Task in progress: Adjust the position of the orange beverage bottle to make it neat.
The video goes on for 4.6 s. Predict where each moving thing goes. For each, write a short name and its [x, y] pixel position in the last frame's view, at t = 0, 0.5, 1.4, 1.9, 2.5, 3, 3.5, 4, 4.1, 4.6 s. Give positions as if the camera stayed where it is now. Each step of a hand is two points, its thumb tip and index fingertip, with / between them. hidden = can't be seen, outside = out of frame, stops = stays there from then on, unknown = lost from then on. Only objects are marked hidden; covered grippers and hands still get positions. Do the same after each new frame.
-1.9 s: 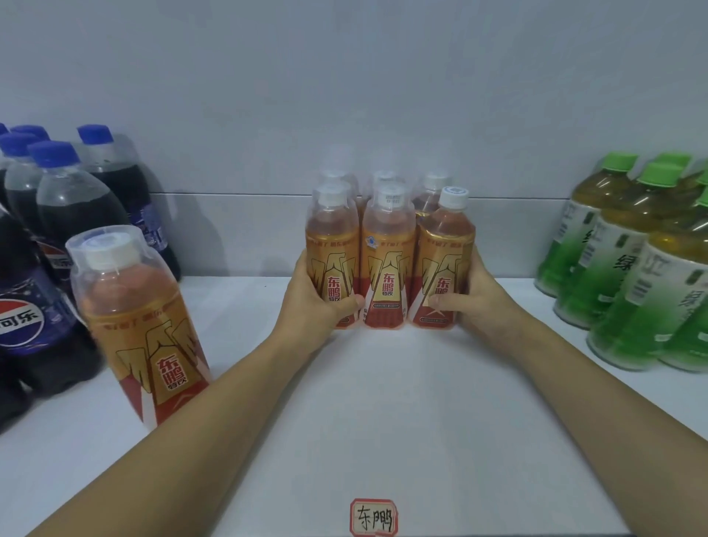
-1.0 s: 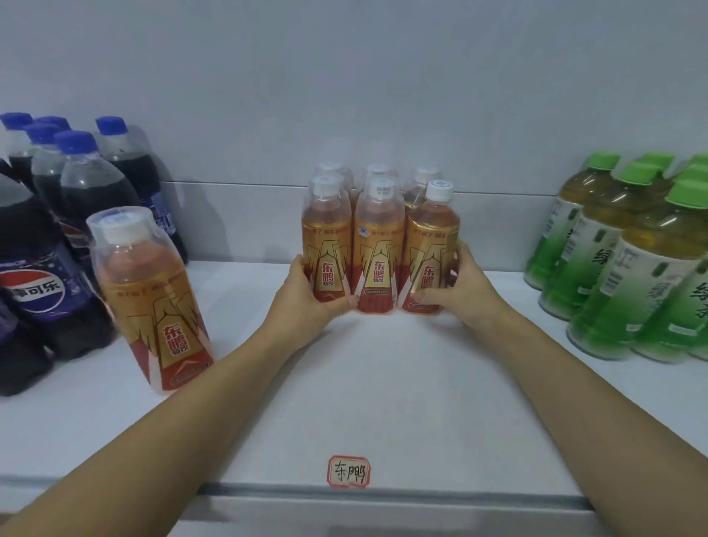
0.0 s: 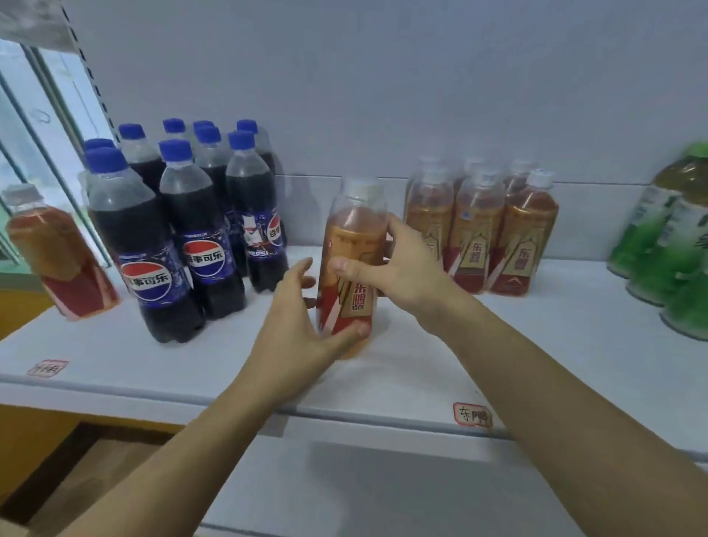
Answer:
orange drink bottle with clear cup lid: [352, 269] [551, 266] [537, 254] stops
orange drink bottle with white cap: [61, 255] [61, 255] [61, 255] [61, 255] [61, 255] outside [25, 251] [441, 253] [469, 247] [487, 249]
left hand: [370, 321]/[327, 267] [554, 320]/[532, 272] [547, 305]/[524, 271] [399, 348]/[389, 322] [29, 303]/[19, 282] [45, 293]/[14, 266] [110, 351]/[94, 257] [456, 318]/[441, 243] [478, 307]/[458, 239] [485, 301]/[461, 250]
right hand: [333, 268]/[350, 226] [532, 268]/[561, 235] [521, 278]/[548, 238] [465, 264]/[478, 223] outside outside [30, 215]/[97, 170] [450, 221]/[447, 189] [497, 216]/[503, 180] [586, 248]/[593, 223]

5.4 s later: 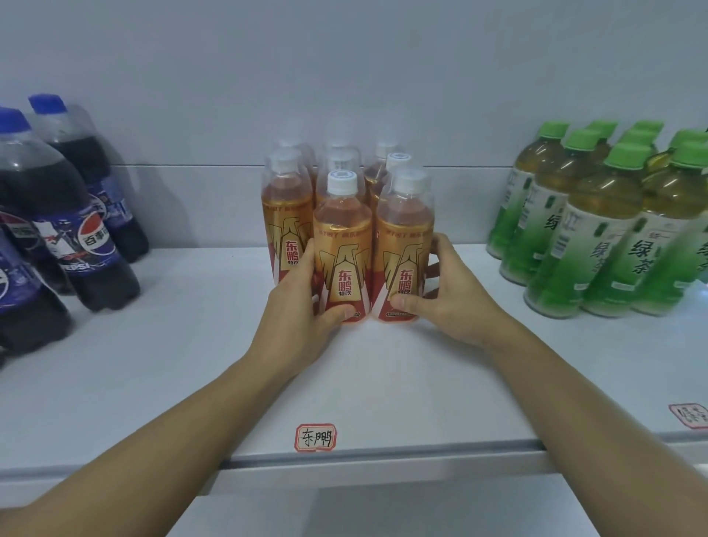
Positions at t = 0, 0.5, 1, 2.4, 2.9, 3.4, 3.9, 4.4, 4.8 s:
orange drink bottle with clear cup lid: [403, 248] [403, 247] [371, 282] [371, 282] [371, 282] [371, 282] [371, 282] [400, 249] [403, 247]
orange drink bottle with clear cup lid: hidden hidden hidden outside outside [189, 238] [288, 239] [288, 248] [286, 247]
left hand: [353, 307]/[335, 256] [354, 311]/[329, 256] [146, 401]/[149, 364] outside outside [229, 316]/[216, 240] [295, 301]/[279, 247] [301, 307]/[281, 257] [313, 317]/[298, 256]
right hand: [391, 297]/[411, 239] [390, 299]/[411, 238] [210, 328]/[221, 282] outside outside [125, 209]/[151, 109] [400, 170]/[421, 135] [380, 287]/[414, 215] [379, 299]/[396, 231]

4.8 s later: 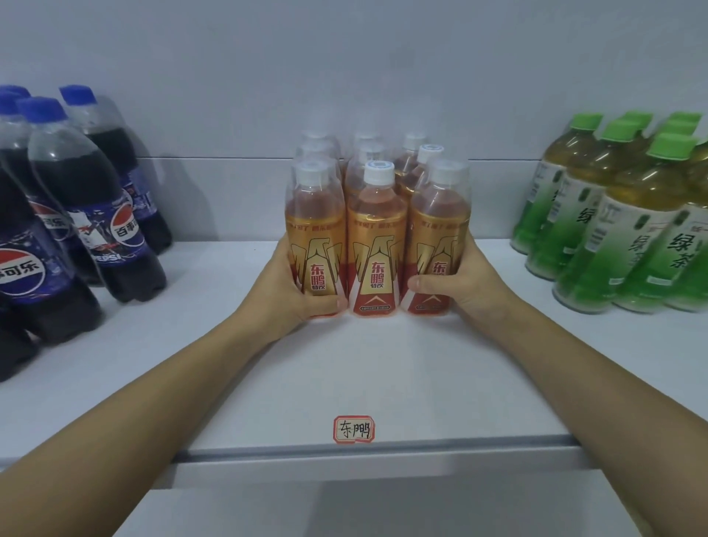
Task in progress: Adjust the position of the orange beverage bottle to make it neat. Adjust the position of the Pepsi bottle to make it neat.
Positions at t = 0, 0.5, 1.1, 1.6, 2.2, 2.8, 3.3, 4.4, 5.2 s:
orange drink bottle with clear cup lid: [436, 238] [433, 237] [423, 253] [423, 253] hidden hidden hidden hidden hidden
Pepsi bottle: [94, 203] [94, 203] [94, 203] [94, 203] [94, 203] [94, 203] [96, 201] [98, 172] [164, 169]
left hand: [343, 309]/[326, 248] [341, 305]/[326, 254] [259, 365]/[261, 312] [25, 356]/[53, 338] outside outside outside [154, 284]/[140, 254] [185, 232]/[183, 232]
right hand: [408, 291]/[424, 224] [406, 291]/[418, 229] [370, 267]/[459, 174] [81, 262]/[93, 199] outside outside [82, 221]/[114, 169] [36, 74]/[84, 73] [119, 99]/[150, 98]

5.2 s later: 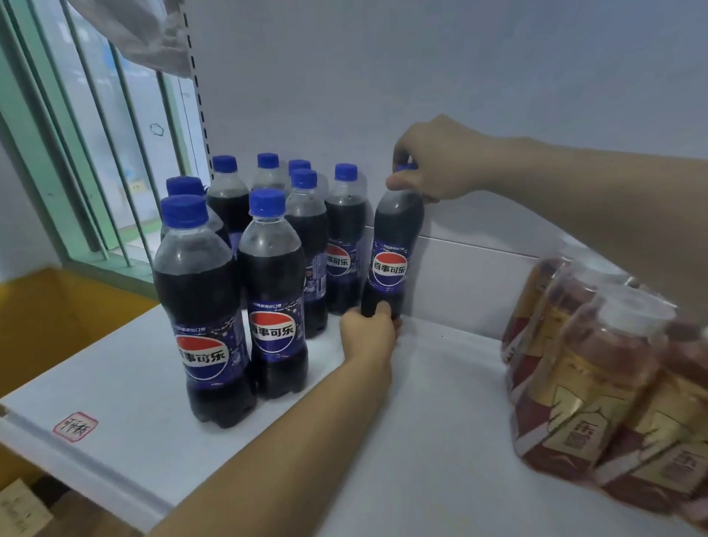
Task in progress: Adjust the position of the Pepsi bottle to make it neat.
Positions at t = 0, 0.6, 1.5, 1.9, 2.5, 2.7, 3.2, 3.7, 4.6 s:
Pepsi bottle: [201, 313] [201, 313] [201, 313] [201, 313] [201, 313] [201, 313] [201, 313] [207, 307] [106, 273]
Pepsi bottle: [273, 293] [273, 293] [273, 293] [273, 293] [273, 293] [273, 293] [273, 293] [285, 281] [184, 254]
Pepsi bottle: [177, 221] [177, 221] [177, 221] [177, 221] [177, 221] [177, 221] [177, 221] [190, 265] [119, 237]
Pepsi bottle: [310, 249] [310, 249] [310, 249] [310, 249] [371, 251] [413, 271] [428, 280] [410, 285] [410, 285]
left hand: [387, 306]/[381, 304] [391, 317]/[372, 302] [392, 315]/[375, 308] [390, 316]/[373, 309] [456, 402]/[451, 401] [450, 420]/[445, 404] [229, 378]/[253, 385] [210, 405]/[199, 270] [120, 356]/[129, 261]
right hand: [385, 182]/[407, 182] [367, 185]/[391, 180] [288, 171]/[302, 173] unknown

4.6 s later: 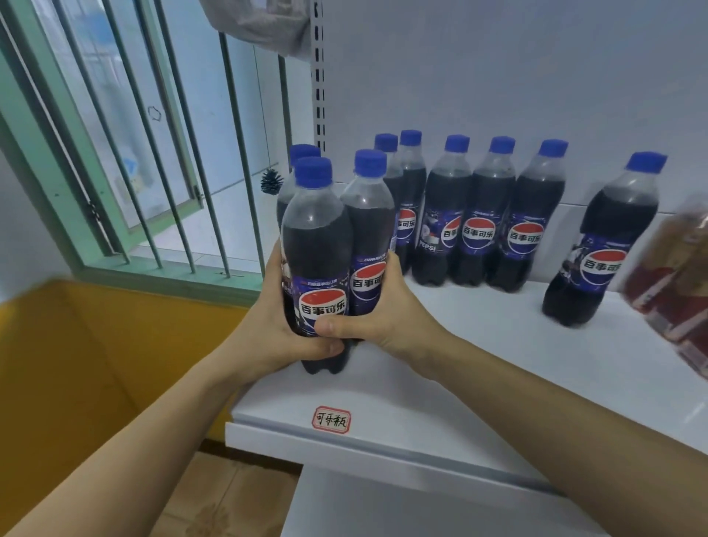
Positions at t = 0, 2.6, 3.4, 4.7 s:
Pepsi bottle: [287, 227] [285, 195] stops
Pepsi bottle: [391, 183] [529, 221] [518, 246] [487, 233]
left hand: [333, 347]/[309, 251] [431, 259]/[436, 249] [532, 315]/[504, 265] [511, 293]/[487, 250]
right hand: [315, 333]/[355, 248] [542, 115]/[526, 121] [626, 211]/[699, 162] [562, 217]/[587, 186]

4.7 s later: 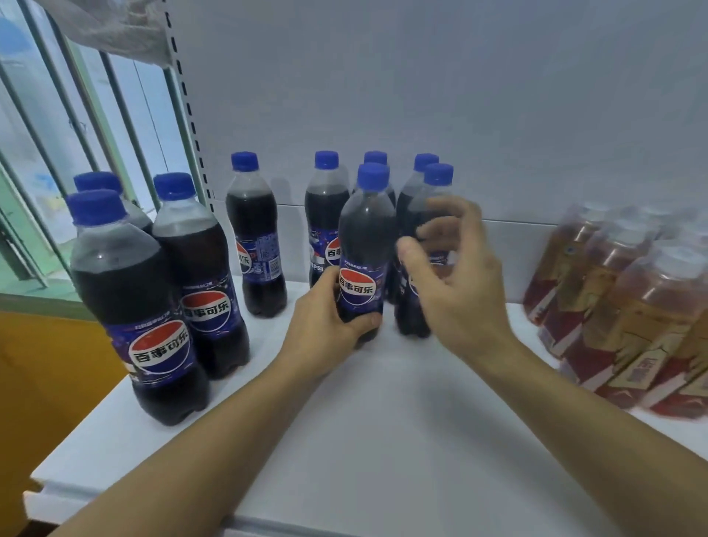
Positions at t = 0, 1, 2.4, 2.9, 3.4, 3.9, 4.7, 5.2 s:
Pepsi bottle: [424, 238] [424, 238] [420, 252] [420, 252] [417, 251] [409, 260] stops
Pepsi bottle: [256, 236] [256, 236] [256, 236] [256, 236] [256, 236] [256, 236] [312, 236] [322, 240]
left hand: [384, 317]/[359, 272] [344, 271]/[311, 251] [334, 303]/[323, 280] [372, 318]/[352, 281] [370, 319]/[350, 282] [319, 321]/[318, 309] [329, 310]/[300, 266] [329, 311]/[305, 270]
right hand: [403, 240]/[426, 207] [453, 312]/[452, 304] [423, 316]/[435, 297] [412, 325]/[426, 281] [409, 324]/[422, 279] [304, 145]/[304, 125] [286, 182]/[287, 185] [302, 186]/[304, 189]

